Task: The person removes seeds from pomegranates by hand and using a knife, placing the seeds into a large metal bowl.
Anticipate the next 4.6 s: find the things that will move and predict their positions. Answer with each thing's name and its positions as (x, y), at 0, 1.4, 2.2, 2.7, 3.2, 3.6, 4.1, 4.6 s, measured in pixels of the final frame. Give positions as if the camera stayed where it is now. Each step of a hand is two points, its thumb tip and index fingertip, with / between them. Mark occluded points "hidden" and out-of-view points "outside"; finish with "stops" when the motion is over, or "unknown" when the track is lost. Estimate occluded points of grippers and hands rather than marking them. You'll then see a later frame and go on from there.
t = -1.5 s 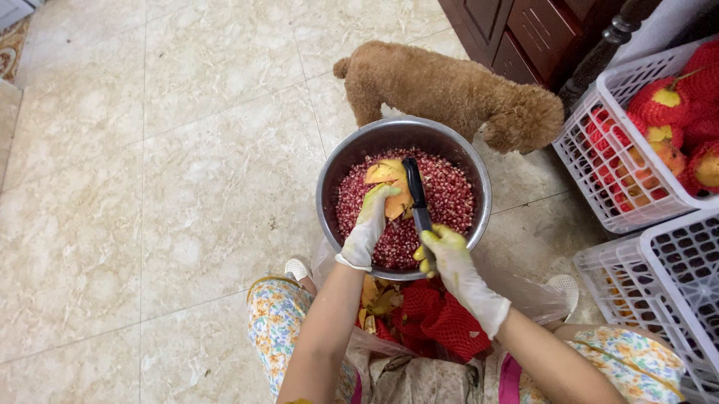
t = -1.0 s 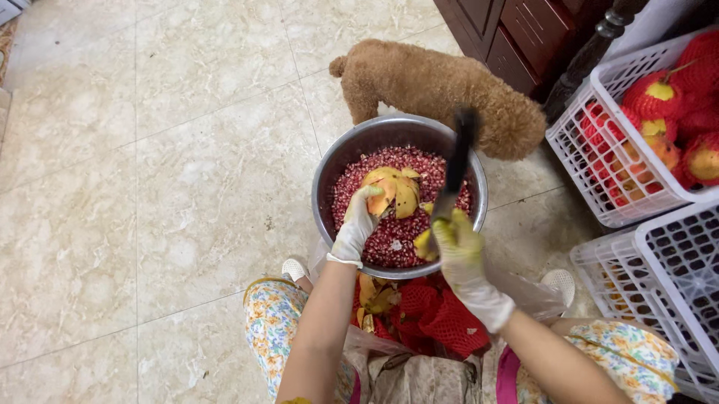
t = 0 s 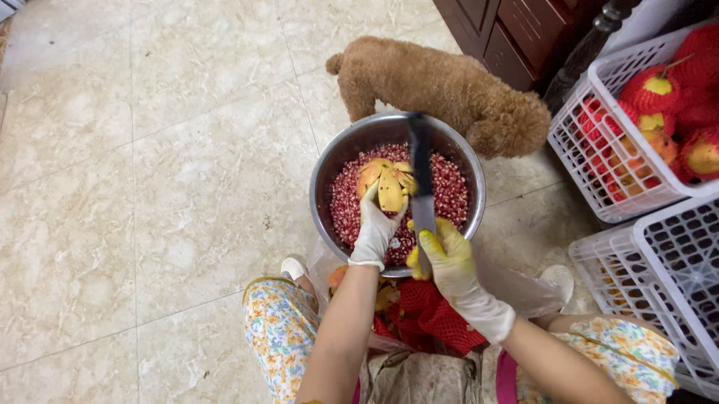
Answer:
black-handled knife: (422, 195) (407, 219) (410, 205) (420, 185) (415, 208) (421, 199) (424, 205) (436, 197)
left hand: (376, 185)/(388, 180) (381, 194)/(389, 188) (385, 198)/(383, 190) (381, 182)/(389, 182) (375, 181)/(386, 173) (380, 197)/(391, 171) (384, 179)/(395, 176) (386, 179)/(395, 175)
right hand: (421, 239)/(413, 239) (415, 237)/(408, 247) (417, 230)/(411, 237) (426, 223)/(417, 223) (421, 223)/(412, 230) (429, 223)/(422, 231) (429, 228)/(420, 234) (426, 232)/(418, 232)

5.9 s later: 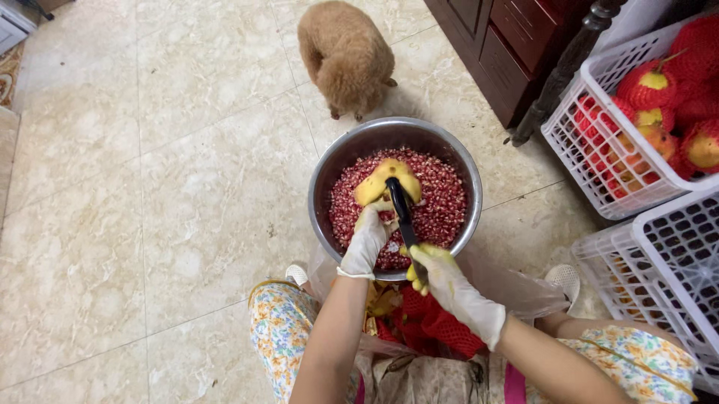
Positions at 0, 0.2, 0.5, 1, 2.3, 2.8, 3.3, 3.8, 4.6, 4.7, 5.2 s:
black-handled knife: (407, 227) (427, 196) (429, 194) (410, 217) (484, 234) (480, 232) (465, 251) (409, 231) (423, 206) (402, 230) (418, 203)
yellow pomegranate peel piece: hidden hidden hidden hidden (393, 221) (419, 248) (433, 295) hidden hidden hidden hidden
left hand: (391, 200)/(390, 194) (388, 203)/(386, 194) (387, 204)/(386, 193) (380, 201)/(383, 197) (401, 239)/(391, 199) (388, 239)/(384, 204) (404, 179)/(390, 182) (384, 185)/(396, 183) (381, 188)/(393, 184) (383, 188)/(396, 184) (384, 194)/(393, 189)
right hand: (418, 241)/(408, 246) (427, 236)/(418, 238) (429, 234)/(421, 237) (422, 244)/(413, 249) (432, 231)/(437, 226) (439, 243)/(436, 238) (446, 284)/(442, 275) (410, 249)/(411, 247) (416, 243)/(412, 244) (408, 248)/(405, 252) (416, 240)/(410, 241)

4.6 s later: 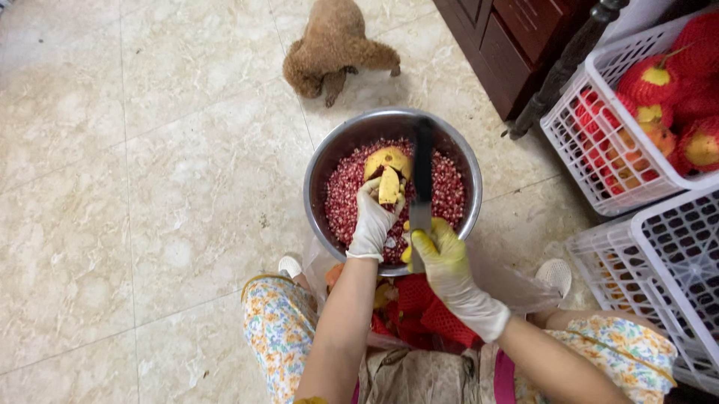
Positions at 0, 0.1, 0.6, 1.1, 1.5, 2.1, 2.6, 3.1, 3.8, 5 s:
black-handled knife: (421, 202) (399, 226) (416, 199) (411, 218) (436, 190) (464, 170) (451, 209) (461, 231) (480, 208) (433, 206)
split yellow pomegranate: (388, 162) (388, 162) (388, 162) (388, 162) (388, 162) (388, 162) (388, 162) (388, 162) (387, 174) (402, 182)
yellow pomegranate segment: (389, 186) (389, 194) (389, 187) (389, 192) (395, 186) (393, 188) (410, 223) (420, 248) hidden hidden
left hand: (378, 183)/(390, 178) (380, 182)/(393, 179) (381, 188)/(390, 183) (387, 195)/(390, 183) (384, 190)/(386, 180) (391, 187)/(395, 182) (410, 242)/(419, 235) (397, 227)/(398, 217) (390, 162)/(389, 164) (388, 179)/(399, 178)
right hand: (413, 238)/(409, 240) (405, 243)/(402, 248) (413, 236)/(407, 236) (414, 236)/(408, 244) (430, 224)/(422, 226) (458, 202)/(454, 195) (425, 235)/(422, 217) (446, 255)/(443, 247) (479, 225)/(465, 221) (423, 232)/(420, 230)

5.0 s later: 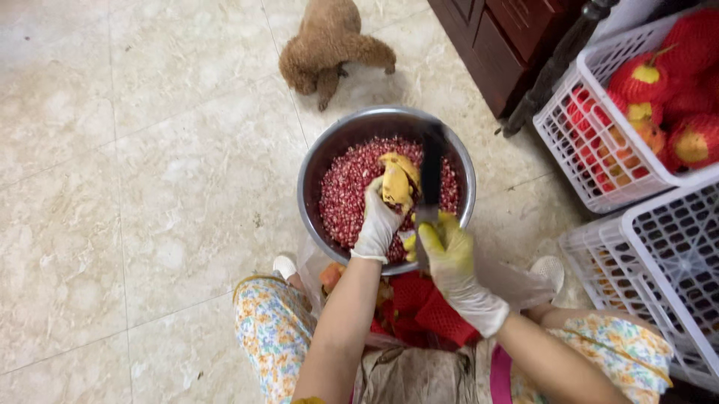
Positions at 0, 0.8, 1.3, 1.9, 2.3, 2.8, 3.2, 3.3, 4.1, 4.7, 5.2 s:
black-handled knife: (429, 204) (418, 219) (416, 227) (420, 222) (433, 209) (423, 220) (408, 216) (430, 198) (411, 227) (408, 230) (432, 207)
split yellow pomegranate: (399, 181) (406, 181) (406, 178) (406, 180) (398, 188) (384, 191) (386, 193) (390, 185) (395, 181) stops
left hand: (385, 178)/(395, 176) (393, 187)/(399, 180) (394, 184)/(399, 182) (400, 188)/(399, 183) (381, 180)/(389, 174) (375, 185)/(389, 180) (383, 187)/(396, 184) (383, 190)/(395, 185) (385, 182)/(395, 177) (387, 186)/(396, 182) (392, 195)/(395, 187)
right hand: (420, 231)/(416, 229) (421, 235)/(417, 241) (423, 232)/(414, 236) (428, 227)/(423, 230) (436, 219)/(427, 223) (424, 232)/(419, 238) (411, 235)/(407, 245) (423, 232)/(417, 231) (413, 239)/(410, 245) (411, 245)/(408, 250) (425, 235)/(419, 231)

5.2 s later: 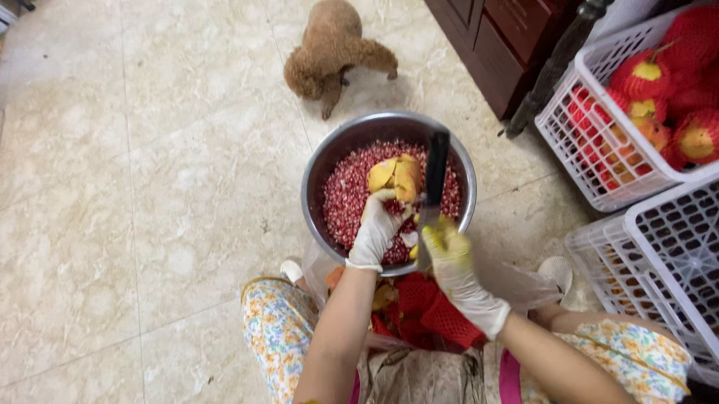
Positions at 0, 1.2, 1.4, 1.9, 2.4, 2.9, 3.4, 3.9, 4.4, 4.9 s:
black-handled knife: (431, 204) (442, 208) (473, 189) (427, 211) (497, 222) (501, 237) (543, 218) (476, 254) (471, 259) (459, 269)
split yellow pomegranate: (395, 177) (406, 180) (408, 173) (384, 184) (373, 205) (375, 209) (413, 312) (403, 304) stops
left hand: (393, 194)/(396, 186) (391, 183)/(396, 147) (395, 178)/(395, 138) (376, 182)/(375, 158) (356, 195)/(360, 193) (358, 201)/(385, 192) (394, 299)/(414, 305) (410, 243)/(388, 236) (394, 225)/(388, 207) (403, 235)/(398, 221)
right hand: (424, 232)/(419, 228) (447, 222)/(441, 224) (456, 217)/(448, 207) (428, 221)/(419, 231) (441, 222)/(452, 215) (443, 226)/(455, 223) (488, 207)/(496, 205) (464, 223)/(455, 201) (453, 245)/(467, 186) (420, 250)/(409, 227)

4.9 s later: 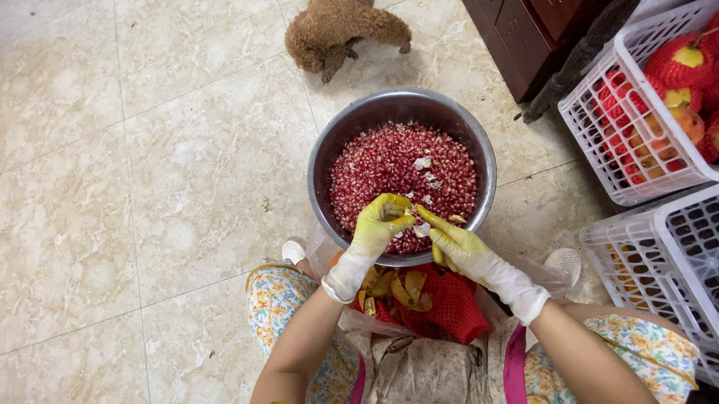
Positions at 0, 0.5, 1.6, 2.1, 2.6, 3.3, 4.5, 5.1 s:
black-handled knife: (472, 258) (459, 267) (460, 272) (466, 275) (463, 270) (456, 272) (498, 252) (455, 252)
white membrane scrap: (421, 230) (421, 230) (421, 230) (421, 230) (421, 230) (421, 230) (421, 230) (393, 219)
left hand: (413, 219)/(408, 204) (410, 220)/(411, 210) (410, 214)/(411, 211) (411, 212)/(412, 210) (412, 215)/(410, 202) (410, 216)/(409, 205) (428, 259)/(426, 245) (392, 213)/(391, 197)
right hand: (431, 237)/(419, 211) (435, 229)/(418, 212) (438, 233)/(425, 220) (430, 232)/(423, 209) (441, 224)/(430, 206) (432, 229)/(421, 207) (487, 202)/(471, 214) (442, 254)/(449, 243)

